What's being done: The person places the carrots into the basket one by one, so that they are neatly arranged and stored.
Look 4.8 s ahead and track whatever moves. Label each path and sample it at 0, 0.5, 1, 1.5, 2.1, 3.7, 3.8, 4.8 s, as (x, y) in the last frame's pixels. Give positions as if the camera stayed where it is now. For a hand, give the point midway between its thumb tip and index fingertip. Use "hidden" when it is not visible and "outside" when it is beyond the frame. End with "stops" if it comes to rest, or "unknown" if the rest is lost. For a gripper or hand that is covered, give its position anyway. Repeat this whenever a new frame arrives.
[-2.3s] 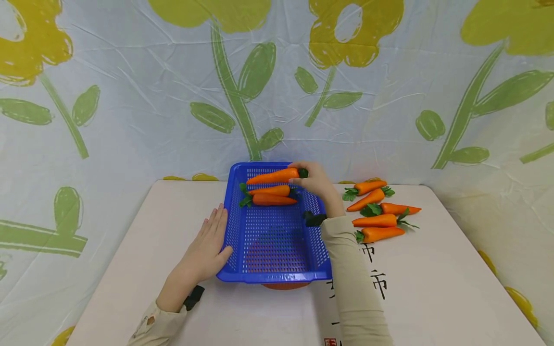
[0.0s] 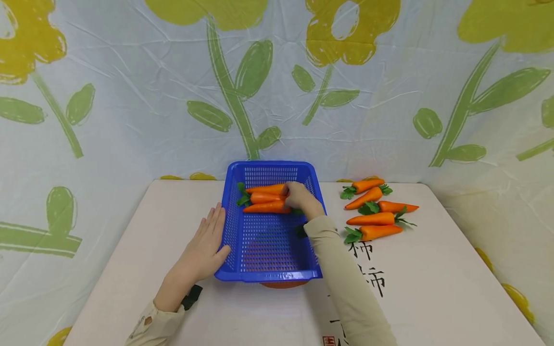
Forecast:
right hand: (284, 201) (287, 186) (293, 176) (309, 170) (353, 171) (402, 228) (400, 230) unknown

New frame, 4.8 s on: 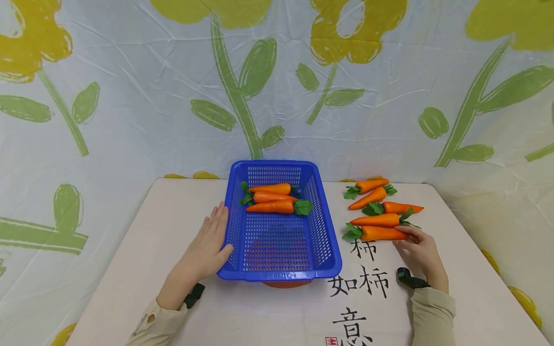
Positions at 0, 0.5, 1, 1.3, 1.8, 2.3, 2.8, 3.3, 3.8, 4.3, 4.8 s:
orange toy carrot with green leaves: hidden hidden (376, 233) (376, 233) (377, 228) (376, 218) (369, 206) (349, 202) (328, 196) (307, 186) (282, 194)

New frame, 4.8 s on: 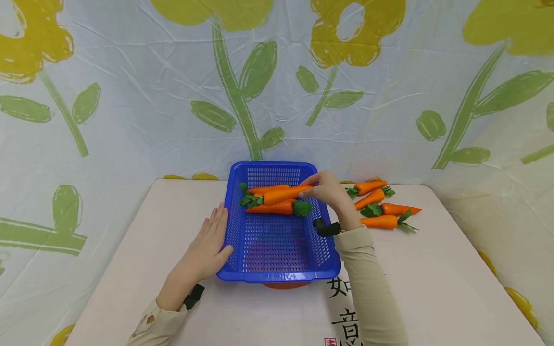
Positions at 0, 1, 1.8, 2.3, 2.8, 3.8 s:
orange toy carrot with green leaves: (282, 195) (276, 214) stops
right hand: (302, 192) (293, 211) unknown

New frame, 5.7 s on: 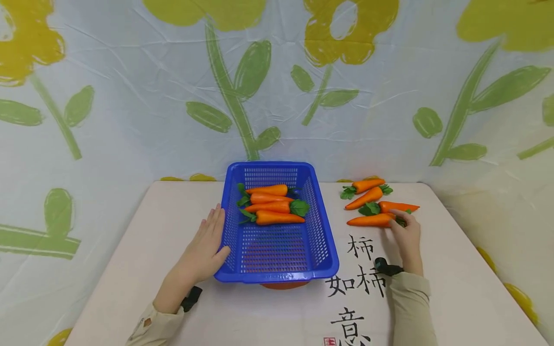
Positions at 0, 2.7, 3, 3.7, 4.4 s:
orange toy carrot with green leaves: (374, 220) hidden (374, 220) (374, 205) (359, 195)

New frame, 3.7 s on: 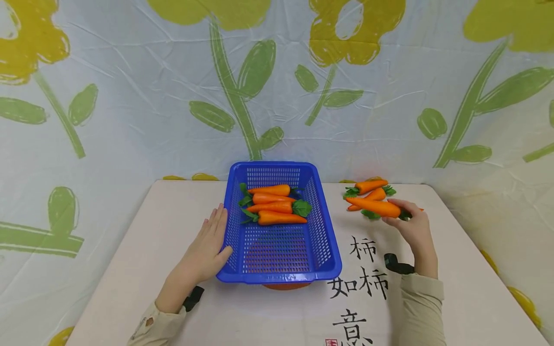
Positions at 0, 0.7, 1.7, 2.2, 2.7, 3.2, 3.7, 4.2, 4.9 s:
orange toy carrot with green leaves: (377, 207) (362, 196) (312, 176) (282, 192) (270, 209) (268, 225) (268, 227) (268, 230) (272, 233)
right hand: (390, 209) (377, 199) (327, 177) (298, 193) (287, 206) (279, 219) (280, 223) (272, 223) (295, 213)

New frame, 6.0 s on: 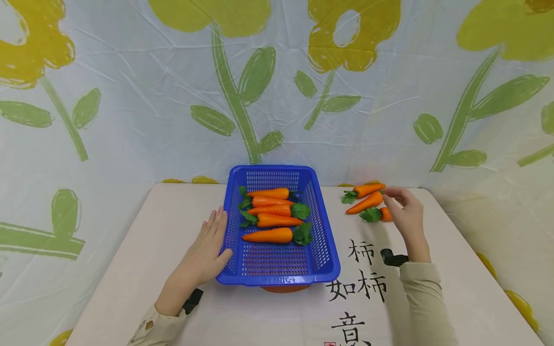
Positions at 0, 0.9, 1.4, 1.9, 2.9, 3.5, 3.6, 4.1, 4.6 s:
dark orange toy carrot with green leaves: (388, 214) hidden hidden (397, 222) (400, 219) (392, 198) (389, 195) (367, 183) (334, 178)

